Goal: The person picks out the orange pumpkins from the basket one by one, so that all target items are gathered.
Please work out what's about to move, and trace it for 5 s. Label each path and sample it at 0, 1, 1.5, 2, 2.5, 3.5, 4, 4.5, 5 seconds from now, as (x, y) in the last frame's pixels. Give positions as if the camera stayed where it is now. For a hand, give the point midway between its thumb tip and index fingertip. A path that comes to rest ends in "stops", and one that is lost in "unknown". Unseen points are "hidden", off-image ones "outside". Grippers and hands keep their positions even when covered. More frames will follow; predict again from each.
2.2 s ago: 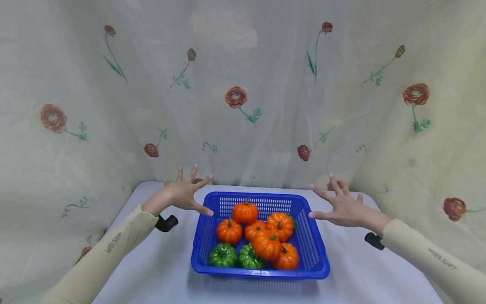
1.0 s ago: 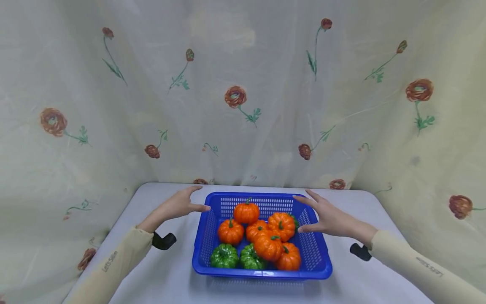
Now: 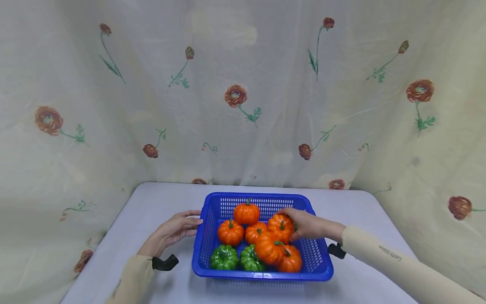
orange pumpkin: (281, 227) (283, 227) (294, 222) (313, 211) (332, 204) (340, 215) stops
right hand: (285, 222) (288, 220) (299, 213) (319, 205) (336, 200) (345, 210) (345, 210) (350, 198) (317, 204)

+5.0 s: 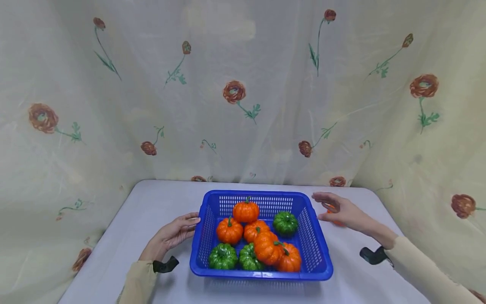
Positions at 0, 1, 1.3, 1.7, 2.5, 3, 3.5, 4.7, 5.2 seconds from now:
orange pumpkin: (268, 247) (268, 247) (268, 247) (270, 248) (285, 238) (321, 214) (340, 231) stops
right hand: (317, 202) (275, 235) (274, 237) (274, 237) (289, 228) (323, 207) (341, 222) (341, 220) (327, 210)

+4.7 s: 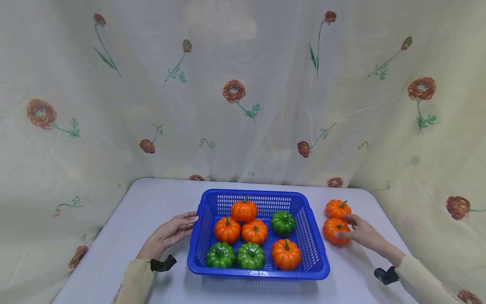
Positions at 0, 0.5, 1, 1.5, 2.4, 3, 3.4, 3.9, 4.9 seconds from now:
orange pumpkin: (286, 254) (286, 254) (286, 254) (286, 254) (284, 254) (283, 256) (284, 249) (303, 232) hidden
right hand: (338, 220) (324, 210) (304, 217) (289, 235) (289, 244) (287, 248) (289, 239) (308, 224) unknown

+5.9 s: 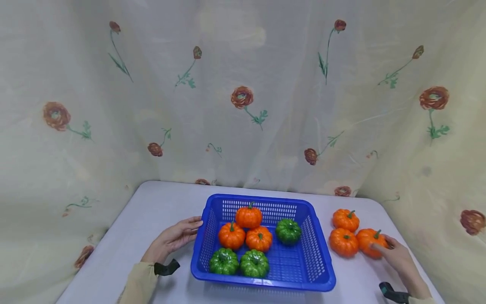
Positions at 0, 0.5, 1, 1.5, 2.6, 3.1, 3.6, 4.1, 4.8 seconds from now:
orange pumpkin: (249, 217) (249, 217) (249, 217) (249, 217) (248, 218) (248, 217) (263, 223) (311, 228) (356, 259)
right hand: (375, 233) (375, 233) (374, 233) (369, 211) (259, 214) (255, 212) (271, 215) (316, 219) (359, 250)

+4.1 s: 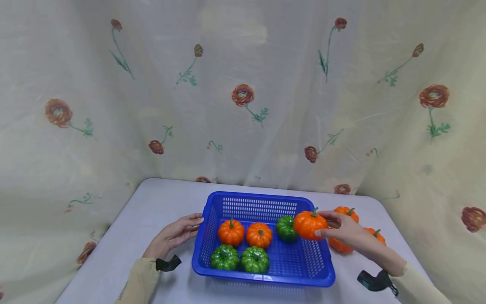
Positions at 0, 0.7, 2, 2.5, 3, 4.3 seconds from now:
orange pumpkin: (310, 225) (354, 256) (352, 266) stops
orange pumpkin: (259, 236) (259, 236) (259, 236) (259, 236) (259, 235) (297, 227)
right hand: (316, 217) (358, 247) (350, 229) (297, 214) (268, 224) (301, 218)

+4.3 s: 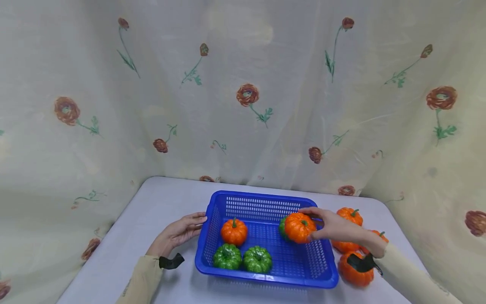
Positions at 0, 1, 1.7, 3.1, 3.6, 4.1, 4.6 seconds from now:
orange pumpkin: (300, 227) (393, 265) (387, 273) stops
orange pumpkin: (234, 232) (234, 232) (234, 232) (234, 232) (232, 231) (233, 230) (259, 224)
right hand: (304, 219) (393, 255) (388, 250) (250, 220) (240, 224) (240, 223) (266, 216)

